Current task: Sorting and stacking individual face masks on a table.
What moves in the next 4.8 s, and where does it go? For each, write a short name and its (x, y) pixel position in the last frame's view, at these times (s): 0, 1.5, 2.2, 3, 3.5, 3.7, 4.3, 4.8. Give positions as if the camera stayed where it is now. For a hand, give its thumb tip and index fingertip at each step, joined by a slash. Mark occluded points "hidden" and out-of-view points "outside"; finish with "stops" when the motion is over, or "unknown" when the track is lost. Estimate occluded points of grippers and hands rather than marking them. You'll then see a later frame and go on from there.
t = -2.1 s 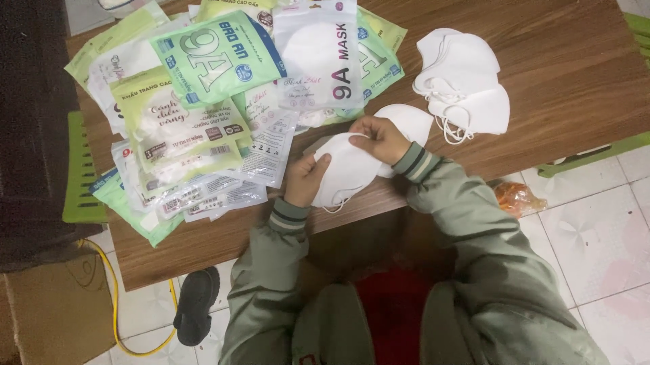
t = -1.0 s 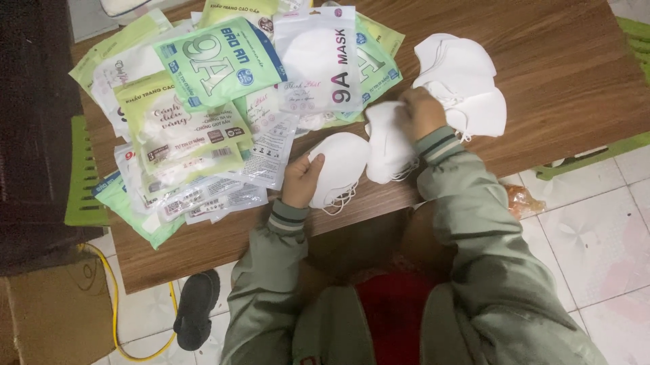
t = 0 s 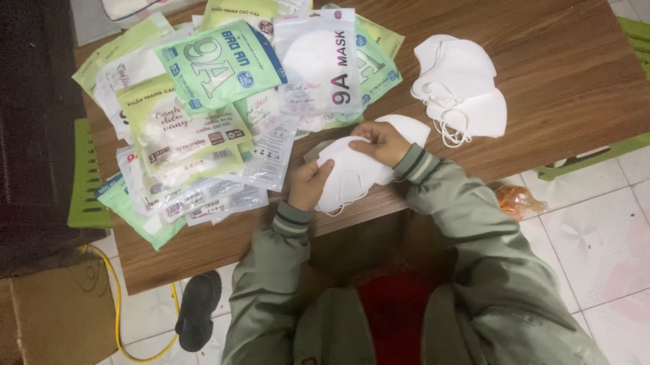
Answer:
white face mask: (406, 130) (375, 162) (346, 174) (345, 174) (342, 176) hidden hidden hidden
white face mask: hidden hidden (386, 159) (387, 146) (394, 111) (378, 146) (341, 173) (339, 176)
left hand: (331, 158)/(335, 161) (321, 155)/(325, 156) (325, 156)/(330, 158) (325, 156)/(330, 158) (320, 161)/(321, 147) (320, 156)/(322, 148) (320, 158)/(322, 158) (320, 157)/(321, 158)
right hand: (350, 143)/(350, 140) (374, 125)/(375, 122) (379, 120)/(380, 116) (400, 120)/(399, 114) (424, 87)/(426, 81) (388, 115)/(387, 106) (373, 120)/(374, 115) (394, 126)/(403, 109)

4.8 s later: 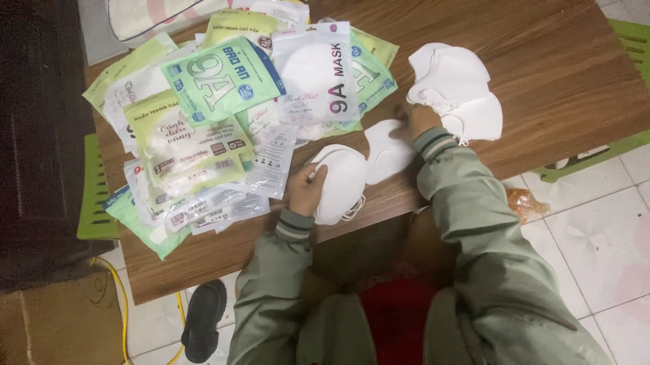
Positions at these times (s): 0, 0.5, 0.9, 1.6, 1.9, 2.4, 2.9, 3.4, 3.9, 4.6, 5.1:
stack of white face masks: (338, 184) (337, 183) (331, 193) (338, 197) (338, 191) (361, 180) (401, 143) (396, 144) (402, 137) (430, 132) (430, 132)
white face mask: (388, 150) (392, 121) (356, 171) (316, 169) (297, 170) (300, 184) (324, 203) (345, 205) (361, 186) (358, 174) (359, 177)
white face mask: hidden hidden hidden hidden hidden hidden hidden hidden hidden (406, 133) (398, 173)
left hand: (320, 166)/(322, 166) (313, 162)/(319, 161) (315, 163)/(320, 162) (290, 156)/(292, 153) (269, 165)/(273, 165) (275, 176)/(279, 172) (297, 188)/(303, 185) (319, 191)/(323, 190) (336, 179)/(337, 176) (332, 172)/(336, 171) (344, 171)/(346, 165)
right hand: (393, 133)/(401, 117) (416, 96)/(417, 90) (364, 138)/(364, 132) (336, 153)/(342, 142) (308, 200)/(307, 174) (341, 197)/(343, 180) (383, 155)/(380, 137) (393, 130)/(409, 96) (391, 132)/(405, 99) (411, 120)/(411, 113) (394, 158)/(394, 143)

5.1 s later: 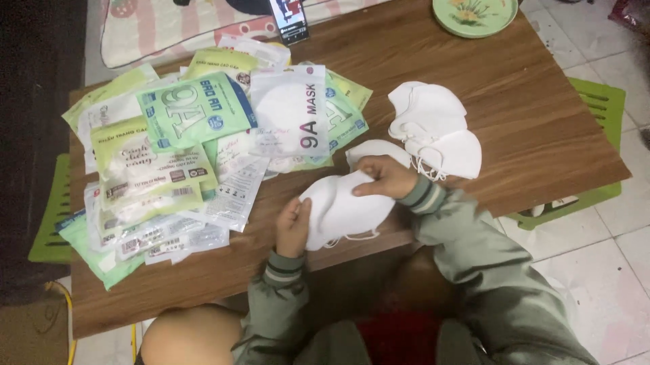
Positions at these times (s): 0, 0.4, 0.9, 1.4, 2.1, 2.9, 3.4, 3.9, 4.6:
white face mask: (355, 206) (342, 218) (340, 214) (336, 223) (328, 236) (316, 224) (313, 226) hidden hidden
bunch of white face masks: hidden (338, 221) (339, 216) (334, 224) (327, 237) (316, 225) (313, 227) (319, 230) (318, 228)
white face mask: hidden (378, 162) (378, 162) (378, 162) (378, 162) (368, 174) (367, 176) (322, 231) (319, 228)
left hand: (305, 201)/(310, 196) (319, 207)/(323, 199) (315, 204)/(321, 195) (315, 218)/(319, 204) (314, 225)/(322, 217) (305, 212)/(307, 206) (299, 212)/(305, 207) (306, 214)/(312, 213) (299, 210)/(309, 212)
right hand: (351, 191)/(353, 176) (330, 206)/(331, 192) (338, 197)/(335, 190) (328, 208)/(322, 197) (317, 210)/(315, 199) (365, 164)/(370, 138) (366, 149)/(364, 144) (322, 192)/(321, 189) (372, 157)/(371, 142)

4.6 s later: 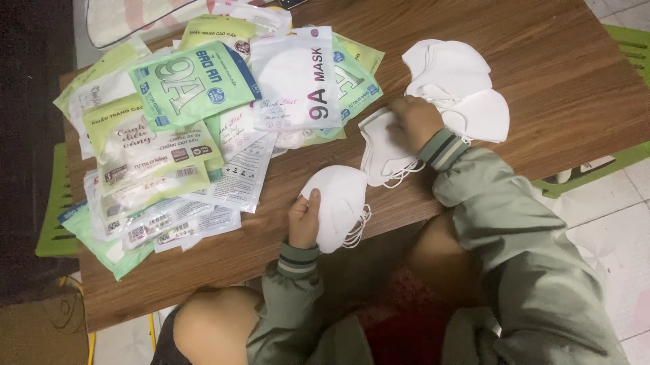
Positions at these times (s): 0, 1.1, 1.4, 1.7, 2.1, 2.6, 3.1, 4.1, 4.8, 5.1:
bunch of white face masks: (336, 206) (341, 209) (337, 206) (336, 204) (331, 204) (325, 199) (334, 205) stops
white face mask: (387, 146) (343, 208) (338, 206) (337, 204) (332, 204) (325, 199) hidden hidden hidden hidden
white face mask: hidden (393, 134) (393, 134) (393, 134) (391, 148) (389, 157) (351, 204) (346, 203) (342, 206) hidden
white face mask: hidden hidden hidden hidden hidden hidden (398, 134) (389, 146) (381, 149) (349, 204)
left hand: (314, 188)/(326, 189) (326, 190)/(335, 195) (321, 187)/(331, 190) (324, 191)/(311, 181) (322, 196)/(321, 189) (314, 195)/(314, 186) (318, 195)/(321, 196) (318, 194)/(319, 197) (315, 194)/(318, 197) (311, 191)/(322, 194)
right hand: (390, 126)/(388, 109) (335, 179)/(331, 175) (347, 150)/(347, 141) (383, 140)/(390, 112) (386, 141)/(393, 113) (380, 124)/(377, 117) (339, 174)/(333, 167) (392, 127)/(390, 124) (387, 108)/(384, 105) (344, 165)/(340, 163)

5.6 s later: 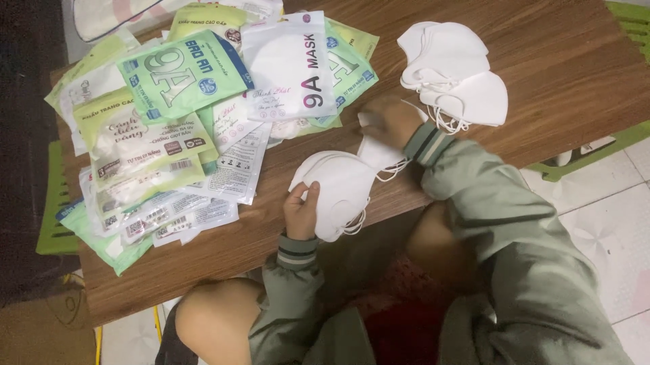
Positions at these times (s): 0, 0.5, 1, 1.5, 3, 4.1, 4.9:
white face mask: (384, 143) (386, 135) (376, 122) (323, 195) (318, 173) hidden (322, 180)
left hand: (312, 185)/(316, 184) (315, 185)/(302, 168) (315, 184)/(314, 176) (322, 180)/(323, 178) (326, 179)/(322, 197) (319, 201)/(311, 222) (327, 182)/(323, 198)
right hand: (360, 128)/(363, 111) (376, 135)/(384, 96) (379, 106)/(381, 95) (319, 174)/(313, 162) (312, 85)/(302, 76) outside (354, 100)/(358, 83)

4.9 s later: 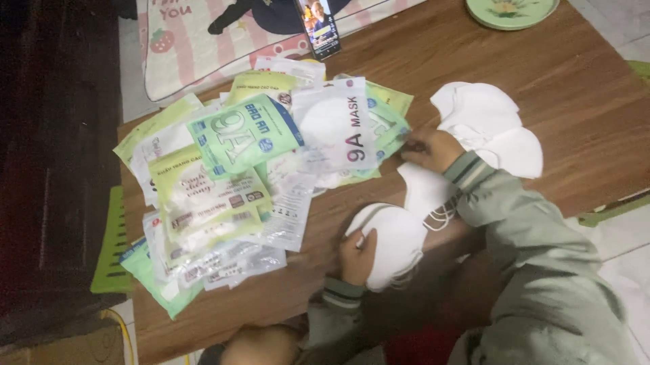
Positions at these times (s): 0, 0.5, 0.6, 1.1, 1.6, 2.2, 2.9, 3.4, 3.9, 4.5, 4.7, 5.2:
bunch of white face masks: (387, 243) (383, 244) (384, 244) (387, 248) (384, 248) (377, 244) (381, 252) (379, 248) (365, 242) stops
white face mask: (426, 190) (426, 190) (426, 190) (430, 189) (429, 183) (388, 240) (388, 251) (385, 249) (372, 243) (373, 244) (372, 242) hidden
white face mask: hidden hidden hidden hidden hidden (434, 176) (434, 176) (434, 176) (421, 184) (417, 177) (416, 172) (386, 247)
left hand: (372, 231)/(369, 247) (365, 234)/(367, 232) (365, 234)/(366, 230) (368, 239)/(370, 237) (364, 238)/(367, 235) (357, 234)/(360, 233) (365, 236)/(372, 241) (360, 233)/(367, 237) (348, 238)/(346, 228) (350, 235)/(355, 252) (349, 234)/(356, 247) (355, 234)/(364, 231)
right hand: (400, 156)/(403, 140) (416, 183)/(422, 151) (416, 185)/(423, 148) (421, 175)/(423, 155) (431, 172)/(428, 160) (385, 218)/(377, 202) (376, 234)/(366, 221) (372, 222)/(369, 212) (416, 180)/(422, 150) (419, 151)/(426, 146) (423, 150)/(429, 144) (371, 221)/(366, 213)

